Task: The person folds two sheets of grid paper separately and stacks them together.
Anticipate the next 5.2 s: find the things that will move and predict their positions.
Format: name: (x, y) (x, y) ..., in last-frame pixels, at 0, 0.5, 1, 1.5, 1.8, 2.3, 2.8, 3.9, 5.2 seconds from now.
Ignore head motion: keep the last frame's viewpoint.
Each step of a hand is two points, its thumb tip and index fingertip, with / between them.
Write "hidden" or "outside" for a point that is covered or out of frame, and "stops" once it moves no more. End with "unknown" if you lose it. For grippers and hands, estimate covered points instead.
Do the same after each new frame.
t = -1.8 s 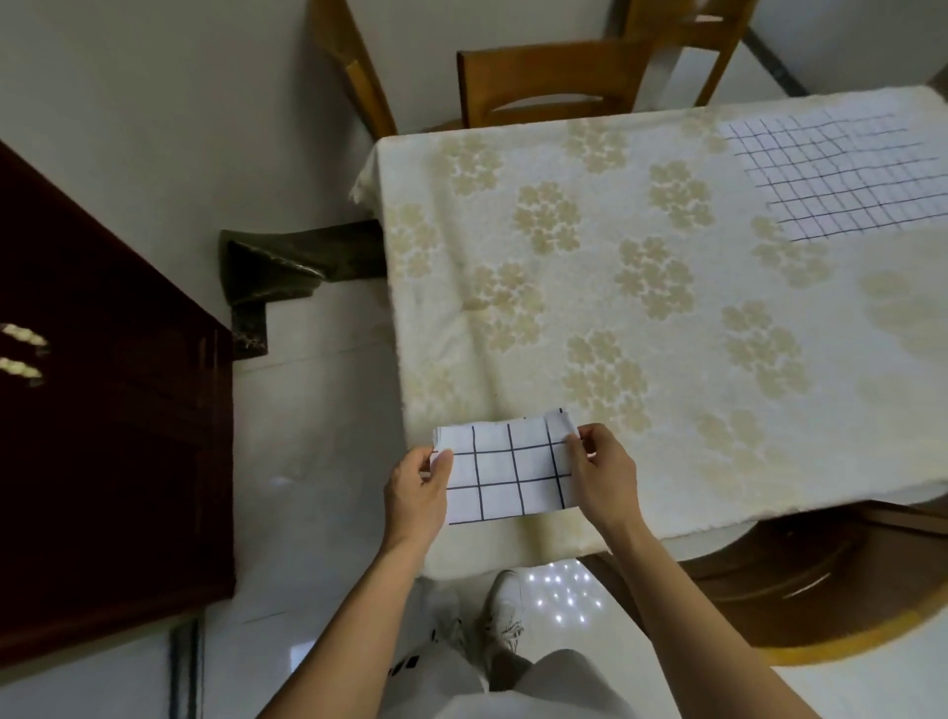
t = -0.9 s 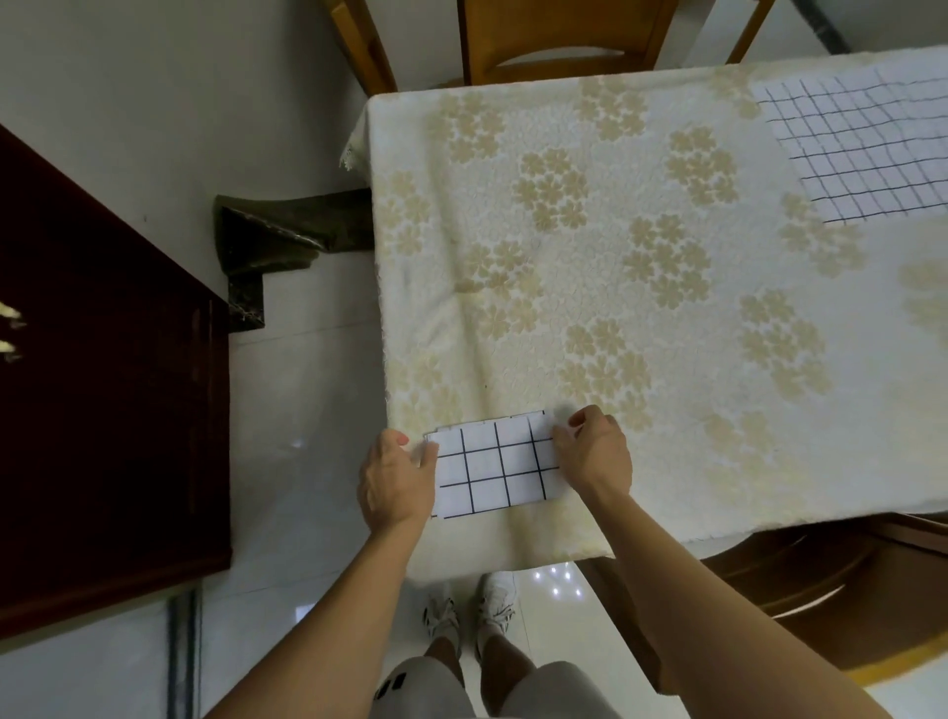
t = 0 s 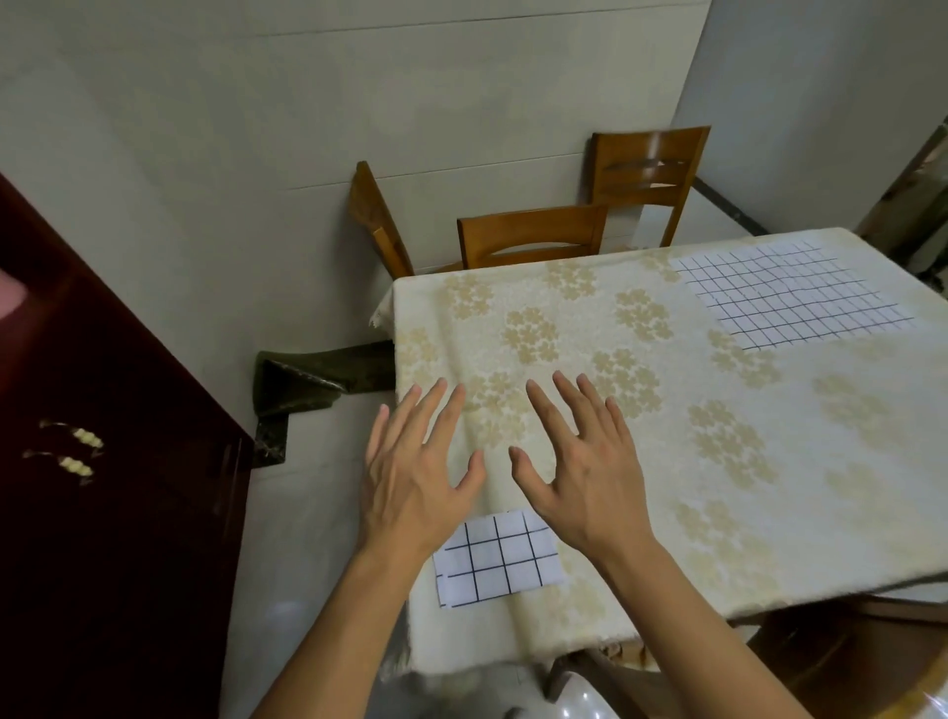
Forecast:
left hand: (476, 450)/(455, 389) (548, 485)/(549, 417) (762, 706)/(803, 618) outside outside outside outside outside outside
right hand: (519, 447)/(537, 386) (595, 487)/(633, 429) outside outside unknown

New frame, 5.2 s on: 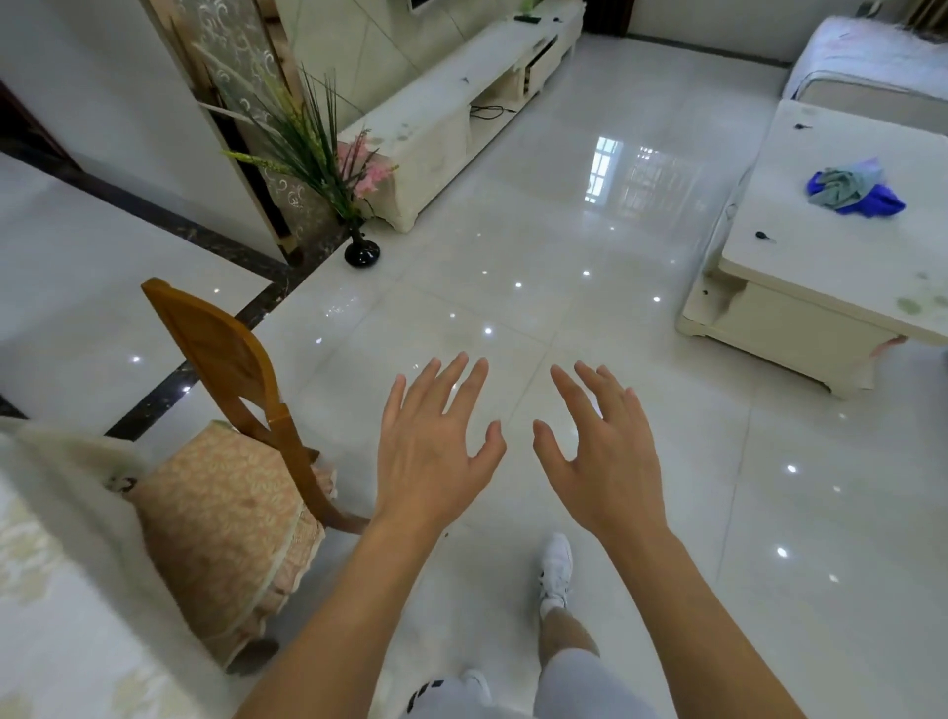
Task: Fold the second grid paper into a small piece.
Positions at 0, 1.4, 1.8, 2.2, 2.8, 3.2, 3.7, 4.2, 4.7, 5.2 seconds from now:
left hand: (496, 422)/(476, 365) (295, 154)/(267, 138) (223, 133)/(195, 124) (152, 116)/(122, 109) (57, 126)/(16, 129) outside outside outside outside outside
right hand: (542, 423)/(560, 373) (314, 141)/(308, 127) (241, 128)/(236, 115) (167, 110)/(157, 102) (66, 114)/(44, 112) outside outside outside outside outside

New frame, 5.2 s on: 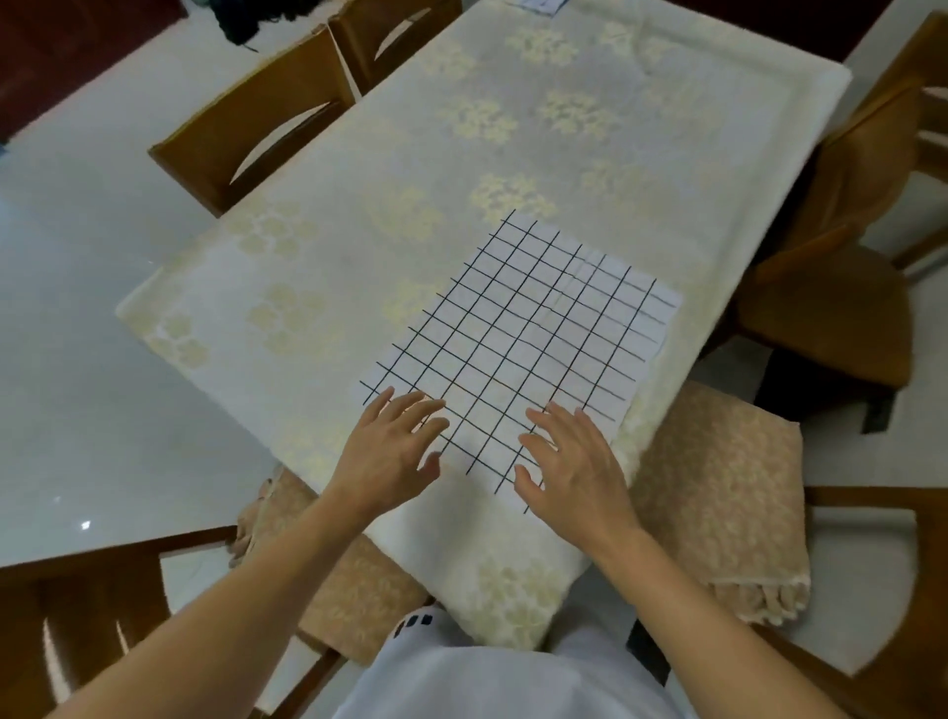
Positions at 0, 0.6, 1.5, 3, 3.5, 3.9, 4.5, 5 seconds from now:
white grid paper: (529, 348) (529, 348) (522, 349) (472, 390) (477, 354) (469, 353) (467, 358) (465, 391)
left hand: (431, 461)/(439, 428) (400, 447)/(412, 429) (414, 418)/(424, 410) (387, 242)/(392, 227) (428, 196)/(424, 205) (407, 218)/(407, 218) (376, 361)/(384, 337) (370, 432)/(374, 414)
right hand: (527, 467)/(531, 443) (478, 493)/(492, 472) (501, 483)/(500, 467) (593, 257)/(574, 241) (563, 223)/(554, 207) (552, 229)/(550, 227) (533, 366)/(532, 369) (524, 447)/(524, 447)

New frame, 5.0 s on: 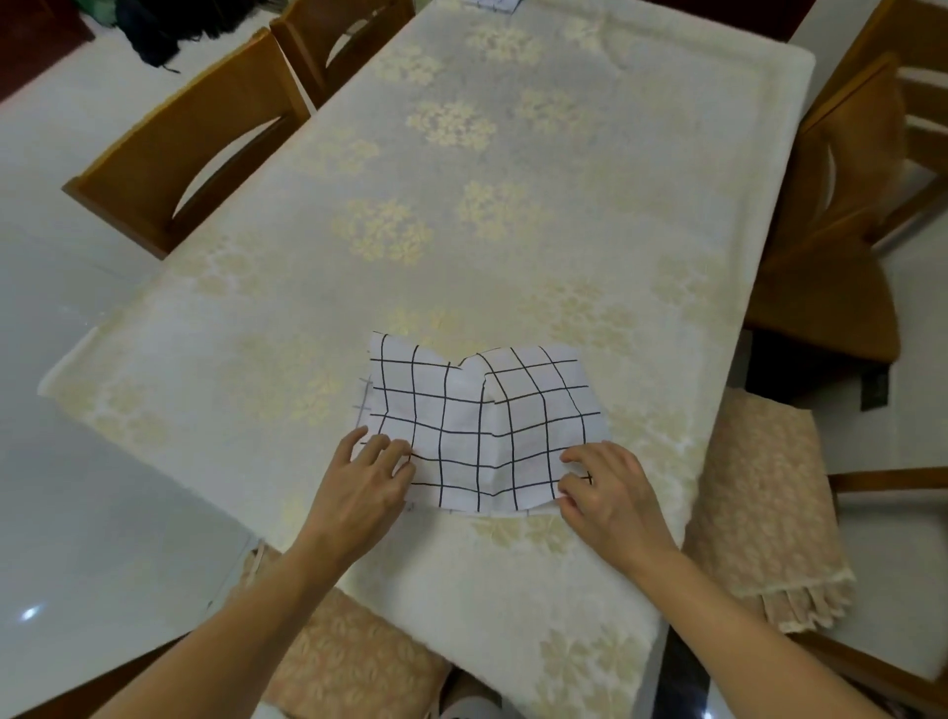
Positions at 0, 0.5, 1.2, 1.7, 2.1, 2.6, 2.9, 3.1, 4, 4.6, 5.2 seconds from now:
white grid paper: (486, 430) (479, 437) (479, 442) (478, 442) (474, 442) (470, 417) (471, 405) (467, 409) (465, 411) (469, 413) (454, 414)
left hand: (387, 499)/(391, 477) (400, 503)/(382, 482) (397, 367)/(399, 349) (394, 358)/(396, 350) (386, 351)/(389, 350) (373, 342)/(371, 331) (423, 345)/(419, 303) (437, 382)/(426, 336) (459, 418)/(438, 365) (408, 432)/(389, 403) (334, 460)/(310, 451)
right hand: (573, 491)/(575, 492) (553, 486)/(564, 482) (543, 367)/(533, 356) (526, 369)/(526, 366) (515, 371)/(516, 374) (590, 367)/(563, 336) (521, 352)/(538, 324) (495, 388)/(522, 350) (507, 414)/(544, 371) (511, 425)/(497, 382) (398, 387)/(364, 384)

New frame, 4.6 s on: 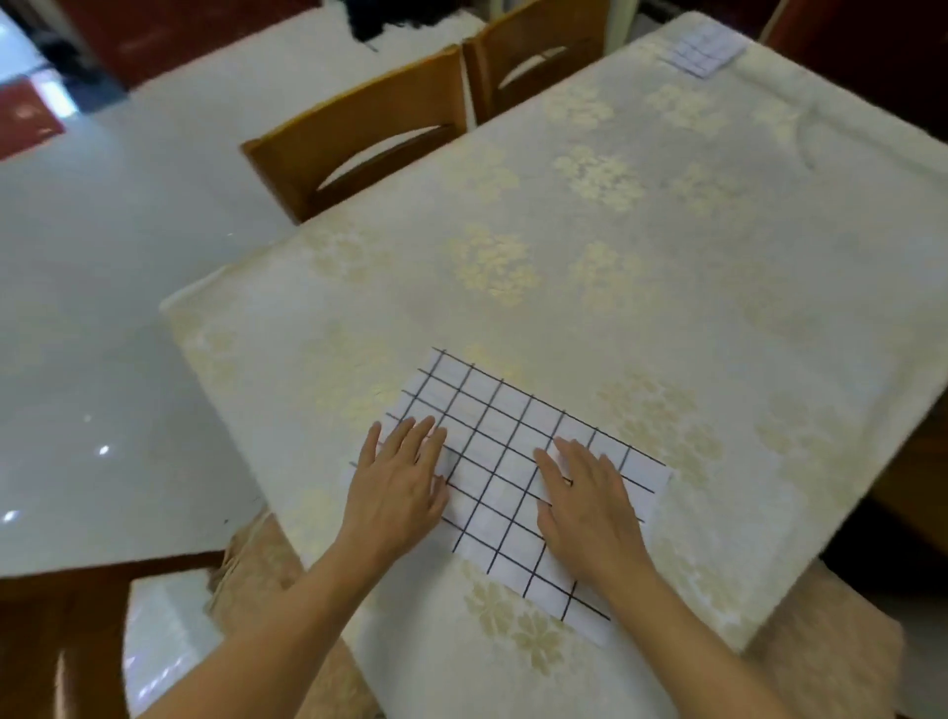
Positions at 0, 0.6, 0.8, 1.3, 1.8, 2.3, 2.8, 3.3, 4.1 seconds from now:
white grid paper: (507, 482) (491, 477) (487, 472) (486, 469) (468, 462) (374, 375) (461, 500) (504, 604) (481, 534)
left hand: (440, 479)/(434, 439) (364, 473)/(347, 454) (368, 465)/(347, 450) (370, 463)/(364, 453) (335, 438)/(332, 419) (265, 321)/(263, 310) (434, 629)/(437, 616) outside (401, 506)/(400, 489)
right hand: (544, 511)/(547, 460) (448, 424)/(418, 409) (426, 414)/(397, 403) (418, 412)/(388, 404) (404, 389)/(391, 382) (391, 276)/(377, 263) (550, 559)/(545, 565) (583, 660)/(586, 671) (497, 464)/(489, 454)

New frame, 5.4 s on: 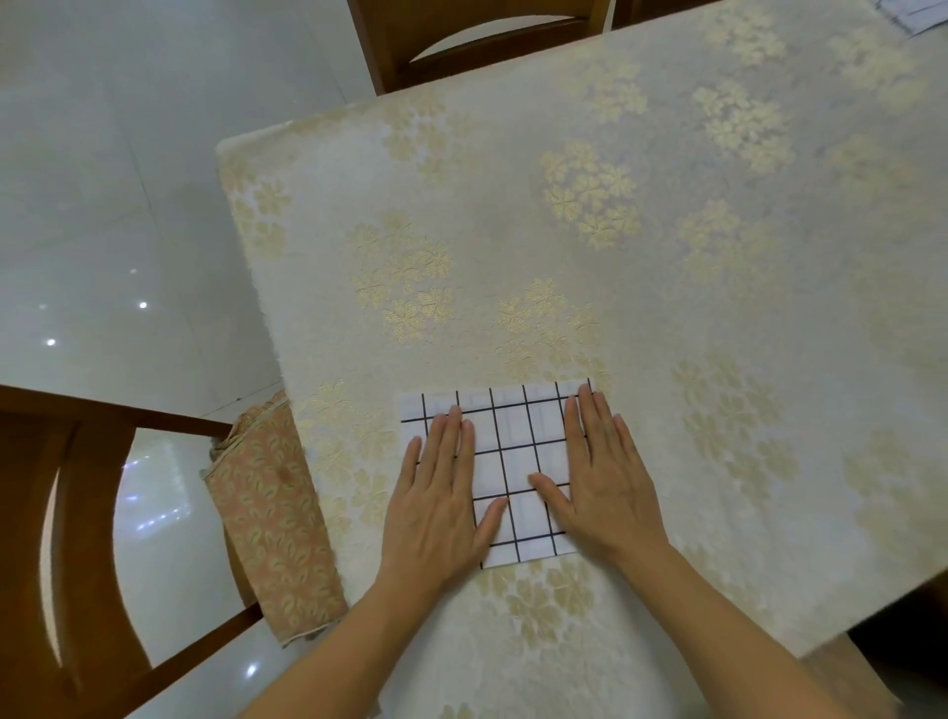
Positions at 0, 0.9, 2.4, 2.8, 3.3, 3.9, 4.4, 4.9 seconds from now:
white grid paper: (507, 474) (519, 478) (513, 478) (584, 483) (601, 506) (585, 505) (579, 505) (574, 496)
left hand: (498, 495)/(458, 426) (497, 480)/(490, 411) (596, 427)/(613, 429) (648, 408)/(667, 406) (573, 439)/(599, 443) (533, 501)/(551, 483) (575, 498)/(613, 447) (569, 483)/(600, 427)
right hand: (537, 469)/(580, 401) (598, 481)/(630, 415) (616, 509)/(627, 507) (698, 509)/(709, 500) (646, 567)/(655, 551) (572, 580)/(595, 564) (569, 513)/(634, 498) (574, 507)/(643, 498)

